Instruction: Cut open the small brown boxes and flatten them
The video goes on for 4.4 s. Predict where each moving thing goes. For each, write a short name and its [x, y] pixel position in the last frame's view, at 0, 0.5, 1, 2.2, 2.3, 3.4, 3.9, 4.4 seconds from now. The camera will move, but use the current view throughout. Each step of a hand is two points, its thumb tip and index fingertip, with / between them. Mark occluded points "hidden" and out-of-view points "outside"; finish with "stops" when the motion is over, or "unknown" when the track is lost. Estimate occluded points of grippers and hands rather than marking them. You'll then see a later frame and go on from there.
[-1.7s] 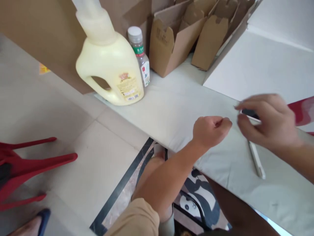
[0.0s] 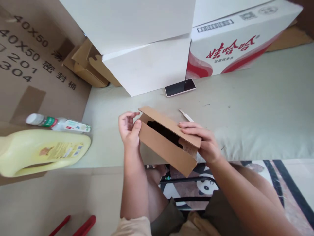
small brown cardboard box: [168, 140] [157, 137] [148, 110] [161, 124] [161, 123] [158, 122] stops
white utility knife: [186, 116] [186, 116] [186, 116] [189, 120] [194, 121] [190, 154] [183, 156] [193, 157]
left hand: [140, 122]/[134, 116] [126, 122]/[128, 118] [136, 118]/[143, 118] [147, 131]/[154, 124] [148, 131]/[155, 123] [157, 132]/[165, 124] [158, 131]/[165, 123] [160, 131]/[167, 123]
right hand: [197, 139]/[182, 132] [194, 128]/[185, 116] [172, 140]/[179, 112] [193, 127]/[192, 119] [193, 127]/[191, 116] [179, 138]/[172, 137] [174, 138]/[170, 139] [181, 141]/[179, 147]

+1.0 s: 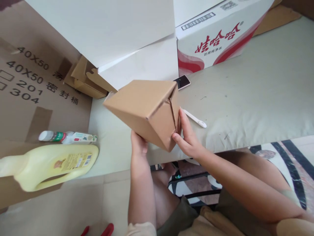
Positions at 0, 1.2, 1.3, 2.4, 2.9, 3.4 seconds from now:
small brown cardboard box: [146, 111] [159, 122] [159, 121] [156, 121] stops
white utility knife: [195, 119] [189, 115] [193, 115] [191, 145] [185, 149] [194, 148]
left hand: [136, 121]/[143, 120] [148, 131]/[154, 123] [149, 131]/[155, 123] [157, 130]/[163, 122] [158, 129]/[164, 121] [159, 129]/[166, 120]
right hand: [172, 136]/[176, 109] [193, 122]/[191, 113] [193, 121]/[190, 111] [178, 133]/[171, 133] [174, 133]/[170, 135] [180, 135]/[179, 141]

